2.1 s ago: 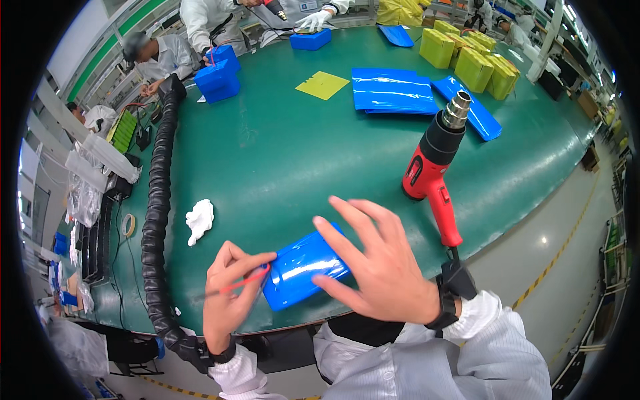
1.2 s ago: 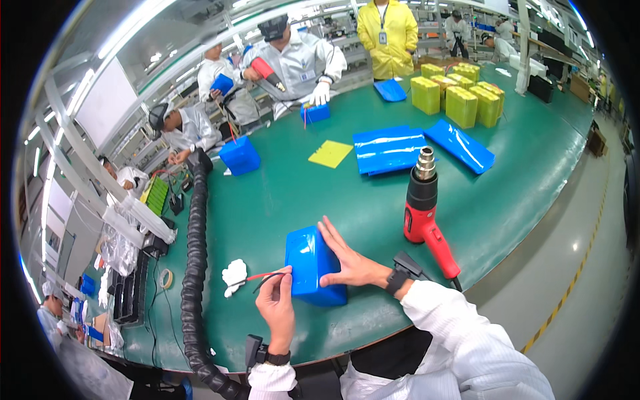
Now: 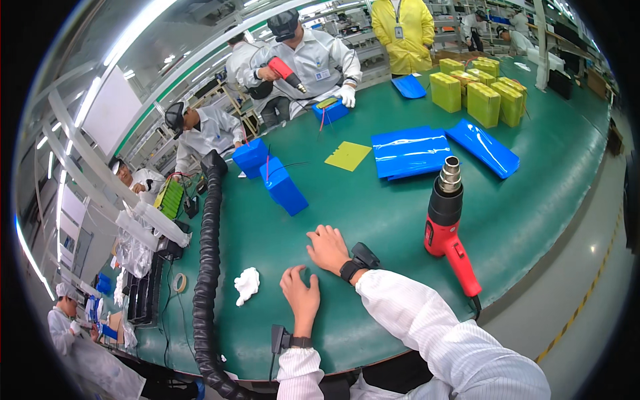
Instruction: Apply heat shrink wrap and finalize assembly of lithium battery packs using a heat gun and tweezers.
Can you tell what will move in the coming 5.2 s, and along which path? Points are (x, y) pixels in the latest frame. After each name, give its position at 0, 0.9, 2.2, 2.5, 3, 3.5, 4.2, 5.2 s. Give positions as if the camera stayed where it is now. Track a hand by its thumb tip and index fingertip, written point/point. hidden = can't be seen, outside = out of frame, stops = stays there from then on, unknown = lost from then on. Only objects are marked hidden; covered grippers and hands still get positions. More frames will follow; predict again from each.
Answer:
red and black heat gun: (445, 225) (435, 220) (559, 150) (561, 156) stops
yellow battery pack with wire leads: (483, 104) (483, 104) (483, 104) (483, 104) (492, 102) (492, 107) (519, 135) (508, 236)
left hand: (309, 277)/(299, 269) (309, 269)/(299, 257) (431, 262)/(427, 236) (455, 255)/(451, 228) (462, 250)/(453, 224) unknown
right hand: (309, 246)/(311, 239) (448, 274)/(462, 238) (556, 180)/(567, 160) (510, 142)/(514, 138) (493, 117)/(510, 110) (495, 121)/(505, 115) (524, 158)/(532, 149) (490, 274)/(517, 249)

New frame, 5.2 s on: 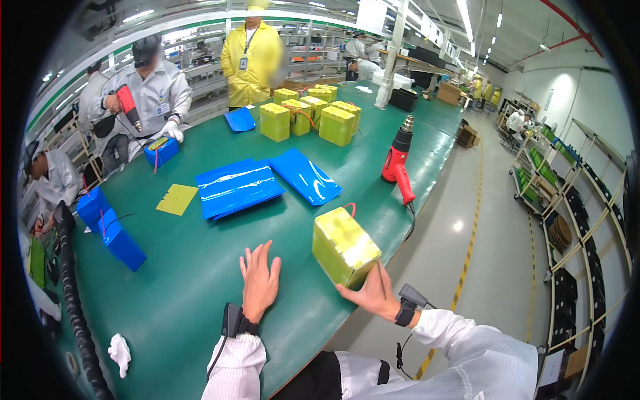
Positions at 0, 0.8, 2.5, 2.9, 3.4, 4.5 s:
yellow battery pack with wire leads: (345, 248) (259, 268) (268, 290) (249, 304) (238, 298) (252, 318)
left hand: (278, 263)/(268, 246) (266, 303)/(225, 268) (274, 314)/(220, 288) (251, 311)/(198, 302) (221, 305)/(186, 294) (208, 320)/(206, 317)
right hand: (341, 286)/(362, 256) (325, 326)/(309, 326) (288, 258)/(268, 251) (260, 273)/(248, 270) (242, 272)/(234, 260) (247, 295)/(248, 295)

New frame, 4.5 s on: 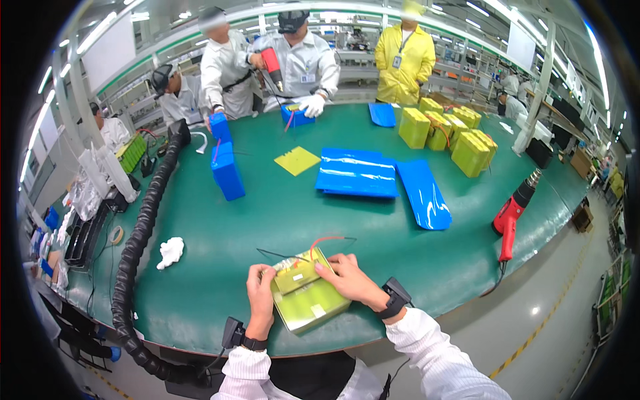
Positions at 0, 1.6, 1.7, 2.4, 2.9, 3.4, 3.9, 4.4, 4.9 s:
yellow battery pack with wire leads: (308, 290) (289, 308) (289, 308) (268, 312) stops
blue heat shrink sleeve: (424, 194) (424, 194) (429, 195) (377, 189) (242, 271) (225, 298) (245, 347) (354, 348) (372, 325)
left hand: (270, 271)/(270, 268) (301, 258)/(303, 259) (304, 258)/(305, 259) (291, 248)/(281, 222) (212, 289)/(201, 235) (268, 316)/(258, 300) (324, 355)/(307, 339) (343, 362)/(333, 347) (298, 333)/(305, 299)
right hand: (317, 270)/(319, 271) (418, 230)/(434, 213) (425, 229)/(439, 215) (414, 228)/(417, 227) (385, 280)/(387, 273) (367, 293)/(384, 242) (340, 365)/(383, 272) (400, 338)/(380, 305) (419, 298)/(383, 335)

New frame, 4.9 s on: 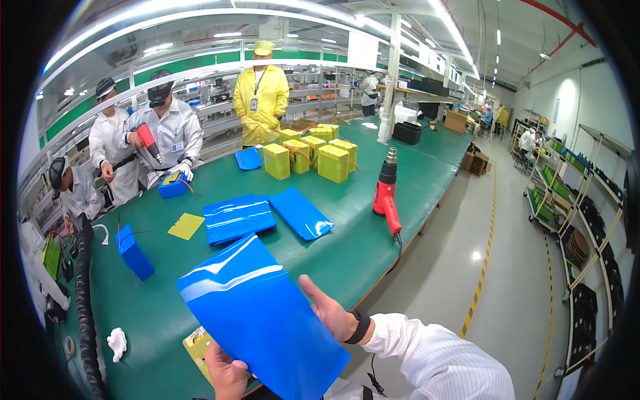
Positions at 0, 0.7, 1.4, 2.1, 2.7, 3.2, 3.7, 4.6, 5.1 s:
yellow battery pack with wire leads: (201, 350) (201, 350) (223, 359) stops
blue heat shrink sleeve: (262, 317) (302, 305) (275, 277) (232, 284) (239, 298) (223, 305) (221, 303) (216, 313) (207, 330)
left hand: (234, 359)/(228, 333) (212, 302)/(197, 294) (230, 289)/(233, 281) (189, 262)/(181, 237) (207, 274)/(192, 253) (182, 306)/(189, 292) (174, 299)/(178, 286) (172, 309)/(170, 288) (169, 326)/(170, 319)
right hand: (312, 291)/(293, 329) (283, 279)/(266, 287) (241, 285)/(231, 269) (198, 267)/(187, 257) (209, 296)/(187, 276) (215, 284)/(206, 276) (217, 282)/(204, 282) (210, 306)/(207, 305) (246, 338)/(250, 312)

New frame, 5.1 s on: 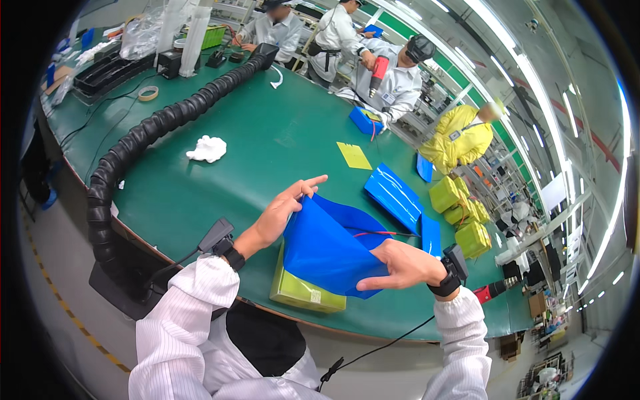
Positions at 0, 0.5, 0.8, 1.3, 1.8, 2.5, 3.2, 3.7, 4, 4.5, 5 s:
yellow battery pack with wire leads: (305, 286) (305, 286) (305, 286) (305, 286) (316, 269) (310, 266) (300, 270) (302, 270) (309, 246) hidden hidden
blue heat shrink sleeve: (333, 247) (330, 258) (327, 255) (325, 259) (329, 265) (317, 261) (305, 265) (308, 265) (318, 242) (337, 235) (325, 232)
left hand: (300, 205)/(309, 202) (304, 203)/(310, 210) (306, 205)/(311, 210) (289, 226)/(298, 224) (303, 239)/(306, 232) (276, 219)/(293, 198) (267, 227)/(284, 229) (277, 223)/(297, 225) (281, 186)/(302, 181) (309, 187)/(316, 178) (317, 194)/(321, 187)
right hand: (361, 288)/(378, 274) (346, 300)/(338, 287) (336, 305)/(330, 291) (326, 316)/(335, 288) (340, 320)/(351, 295) (377, 256)/(341, 231) (372, 270)/(339, 251) (353, 283)/(341, 252) (336, 275)/(360, 227) (320, 309)/(352, 241) (353, 236)/(336, 225)

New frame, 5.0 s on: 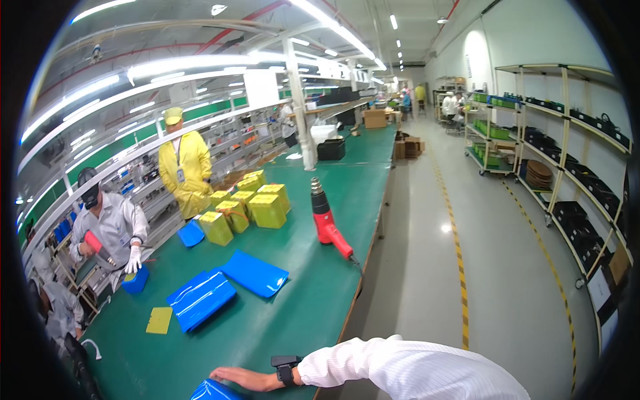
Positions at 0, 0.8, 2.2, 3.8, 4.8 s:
blue heat shrink sleeve: (216, 392) outside outside outside outside
left hand: (180, 393)/(177, 380) outside outside outside outside
right hand: (219, 373)/(211, 379) (222, 357)/(230, 377) outside outside (337, 261)/(343, 251)

